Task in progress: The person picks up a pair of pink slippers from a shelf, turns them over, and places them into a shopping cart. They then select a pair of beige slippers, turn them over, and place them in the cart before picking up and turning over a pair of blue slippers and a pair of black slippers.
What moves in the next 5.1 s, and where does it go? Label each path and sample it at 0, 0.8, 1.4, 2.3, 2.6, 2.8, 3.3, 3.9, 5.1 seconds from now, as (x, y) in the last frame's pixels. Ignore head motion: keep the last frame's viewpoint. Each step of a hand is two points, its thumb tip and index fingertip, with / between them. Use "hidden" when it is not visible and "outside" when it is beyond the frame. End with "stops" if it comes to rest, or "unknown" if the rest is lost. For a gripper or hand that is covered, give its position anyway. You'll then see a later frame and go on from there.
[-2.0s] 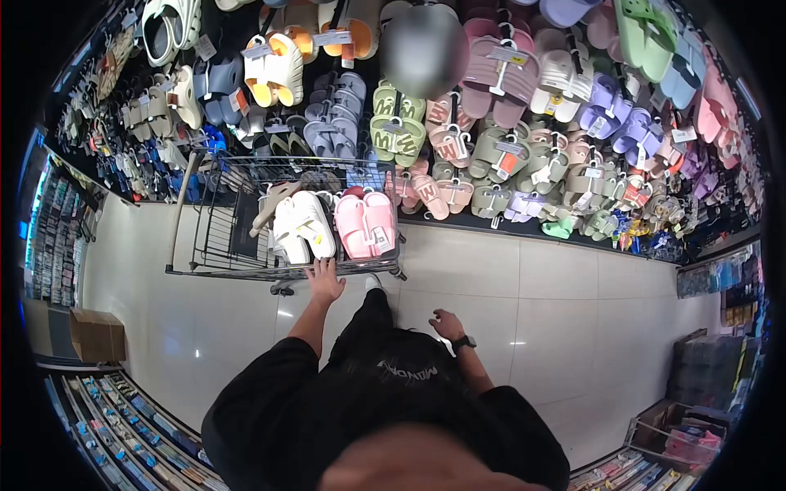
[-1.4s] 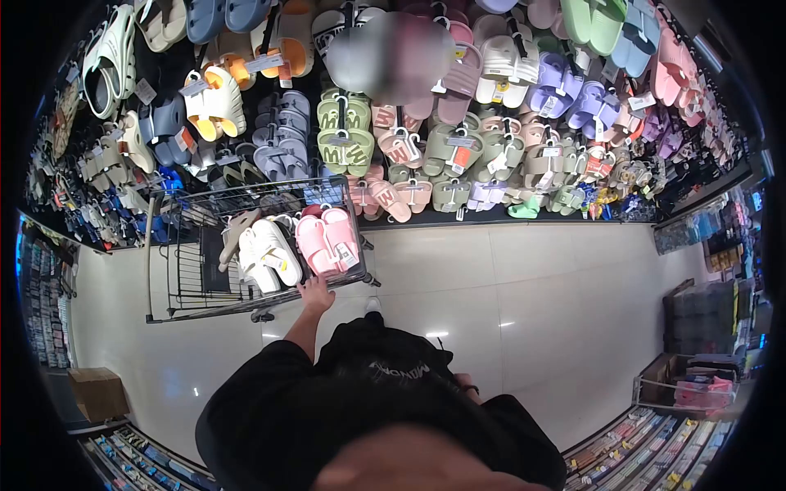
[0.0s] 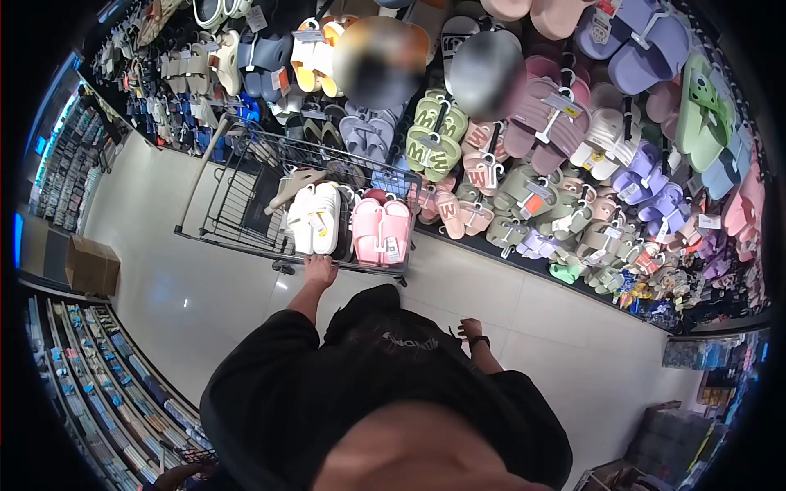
pair of mauve-pink slippers: (549, 117) (549, 117) (549, 117) (549, 117) (549, 117) (550, 120) (560, 117) (557, 123) (546, 183)
left hand: (336, 267)/(329, 262) (337, 274)/(331, 261) (376, 293)/(368, 265) (485, 231)/(481, 210) (544, 175)/(546, 150) (551, 161)/(548, 138) (549, 148)/(551, 126) (551, 146)/(555, 127) (537, 201)/(541, 189)
right hand: (460, 321)/(460, 321) (452, 339)/(451, 339) (458, 375)/(461, 379) (521, 319)/(517, 320) (573, 223)/(570, 221) (608, 140)/(609, 131) (587, 100)/(581, 98) (575, 99)/(573, 94) (583, 174)/(584, 169)

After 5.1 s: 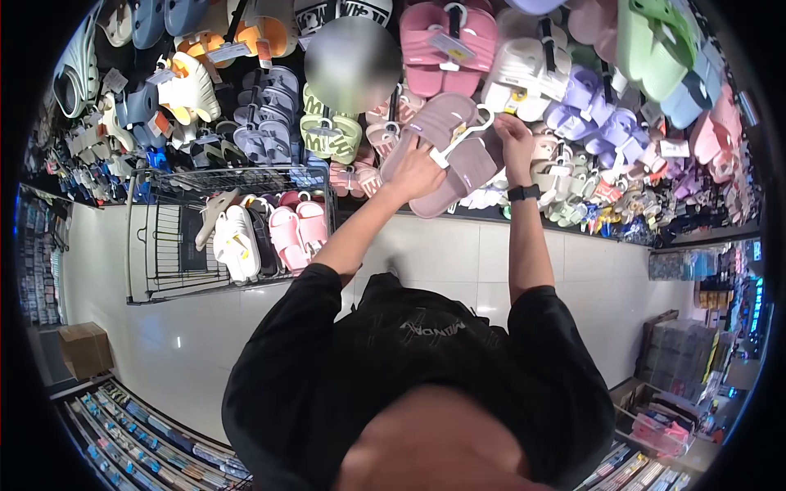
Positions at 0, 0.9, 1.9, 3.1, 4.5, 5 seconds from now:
pair of mauve-pink slippers: (448, 150) (292, 286) (222, 262) (184, 244) (171, 275) (191, 239)
left hand: (442, 173)/(445, 157) (310, 318)/(301, 290) (249, 279)/(243, 260) (193, 271)/(195, 266) (173, 288)/(173, 280) (193, 257)/(196, 253)
right hand: (498, 124)/(499, 118) (398, 285)/(393, 266) (233, 246)/(231, 242) (198, 250)/(197, 244) (186, 298)/(178, 295) (208, 309)/(217, 300)

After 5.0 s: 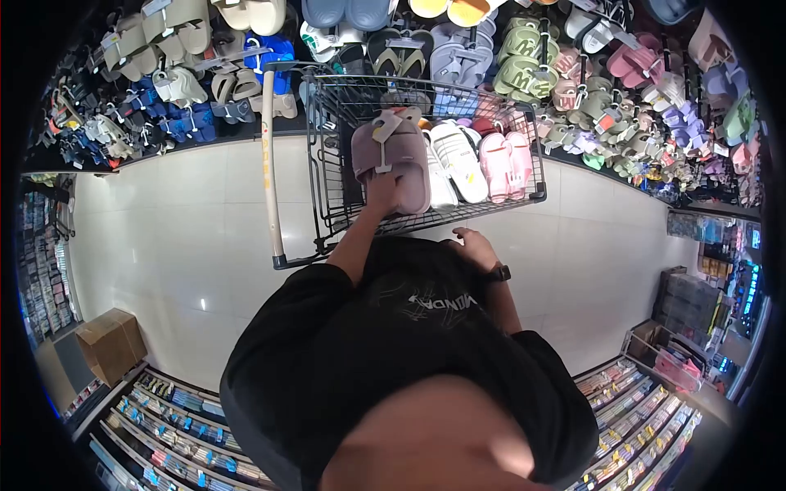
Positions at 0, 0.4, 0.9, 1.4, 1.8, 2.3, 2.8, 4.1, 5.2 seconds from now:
black wire shopping cart: (411, 153) (411, 153) (423, 159) (434, 156) (411, 166) (352, 171) (316, 156) (273, 160) (240, 178)
pair of mauve-pink slippers: (391, 160) (379, 167) (283, 224) stops
left hand: (402, 182)/(396, 178) (386, 197)/(379, 190) (377, 229)/(369, 228) (374, 234)/(366, 237) (359, 242)/(350, 245) (320, 242)/(313, 247) (287, 234)/(281, 238) (246, 235)/(241, 239) (213, 245)/(209, 249)
right hand: (452, 244)/(455, 232) (474, 229)/(478, 219) (472, 211)/(476, 207) (474, 212)/(476, 214) (486, 208)/(488, 211) (448, 221)/(454, 224) (418, 215)/(426, 217) (373, 216)/(384, 218) (327, 228)/(338, 229)

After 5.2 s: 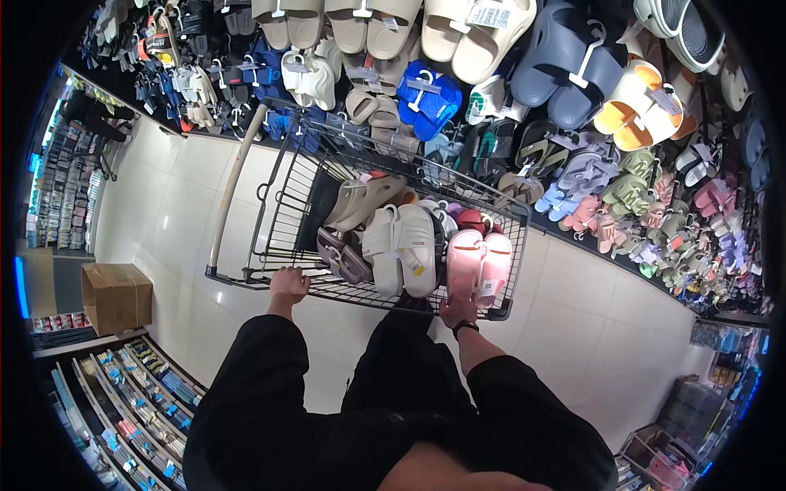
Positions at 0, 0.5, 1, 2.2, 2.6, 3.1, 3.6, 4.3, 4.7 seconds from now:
black wire shopping cart: (378, 223) (349, 210) (321, 202) (278, 179) (265, 172) (251, 169) (233, 165) (213, 161) (201, 159)
left hand: (306, 278)/(297, 279) (280, 261)/(273, 262) (257, 249)/(251, 250) (227, 232)/(224, 234) (217, 225)/(214, 229) (203, 220)/(200, 223) (189, 216)/(187, 218) (173, 205)/(172, 207) (167, 200)/(166, 200)
right hand: (444, 301)/(451, 304) (413, 296)/(421, 298) (386, 287)/(395, 290) (346, 262)/(354, 268) (324, 250)/(333, 255) (302, 245)/(312, 250) (272, 236)/(283, 242) (252, 231)/(261, 228) (234, 221)/(243, 224)

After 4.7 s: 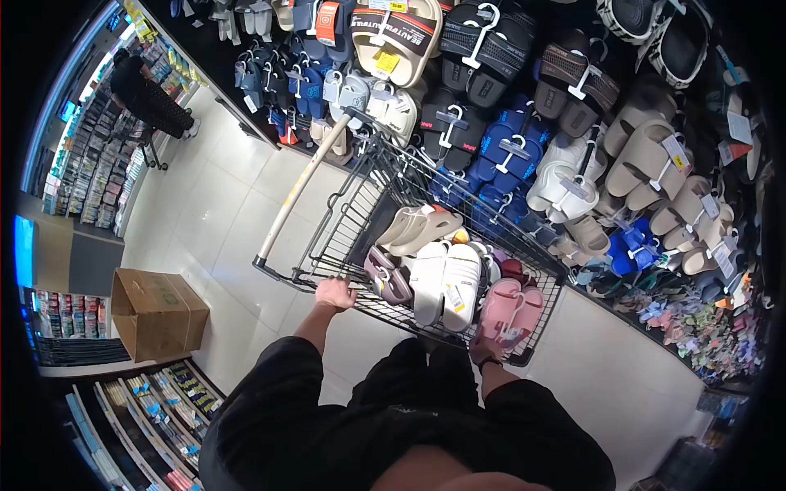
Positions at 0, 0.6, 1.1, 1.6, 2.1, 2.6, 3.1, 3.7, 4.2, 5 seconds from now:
black wire shopping cart: (420, 248) (405, 230) (387, 217) (375, 212) (353, 207) (339, 205) (335, 190) (319, 192) stops
pair of beige slippers with brown and orange striped straps: (395, 37) (395, 37) (395, 37) (395, 37) (395, 37) (395, 37) (395, 37) (380, 28) (378, 31) (380, 46)
left hand: (354, 292)/(344, 287) (335, 274)/(326, 270) (317, 254)/(310, 256) (302, 242)/(295, 244) (277, 231)/(273, 231) (263, 224)/(259, 226) (277, 204)/(280, 202) (375, 82)/(379, 53) (370, 67)/(372, 45) (376, 60)/(376, 44)
right hand: (473, 340)/(479, 342) (456, 322)/(460, 324) (439, 307)/(445, 306) (415, 295)/(423, 300) (381, 285)/(390, 289) (360, 278)/(369, 279) (378, 175)/(381, 176) outside outside outside/(407, 2)

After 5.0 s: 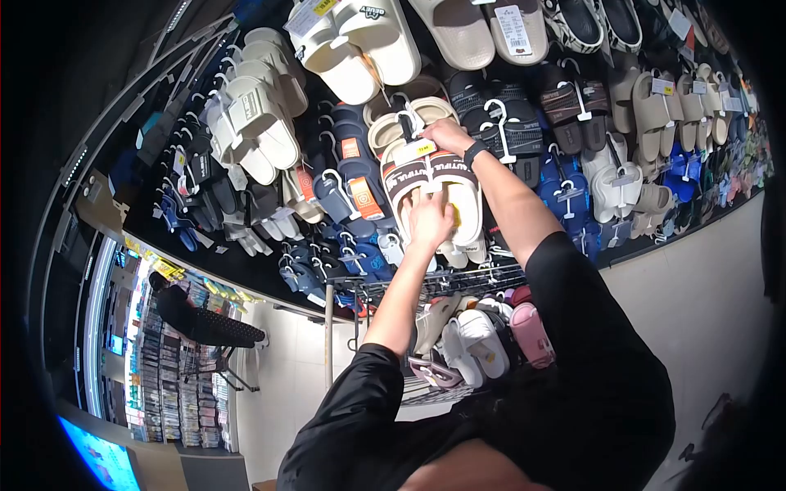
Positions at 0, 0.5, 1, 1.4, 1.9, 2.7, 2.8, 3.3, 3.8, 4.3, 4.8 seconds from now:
pair of beige slippers with brown and orange striped straps: (432, 190) (482, 268) (481, 314) (460, 327) (468, 332) (467, 336) (466, 336) (476, 332) (435, 338) (388, 355) (388, 355)
left hand: (449, 205)/(438, 191) (488, 288)/(482, 272) (480, 323)/(472, 311) (447, 335)/(442, 326) (467, 352)/(466, 339) (464, 355)/(458, 351) (466, 350)/(461, 351) (457, 323)/(459, 331) (415, 342)/(429, 343) (371, 358)/(384, 356) (374, 360)/(385, 358)
right hand: (424, 138)/(424, 140) (531, 261)/(531, 250) (512, 353)/(511, 351) (503, 354)/(502, 351) (460, 368)/(458, 364) (468, 369)/(468, 353) (468, 370)/(467, 355) (474, 384)/(472, 375) (435, 363)/(436, 336) (410, 387)/(410, 381) (405, 387)/(406, 379)

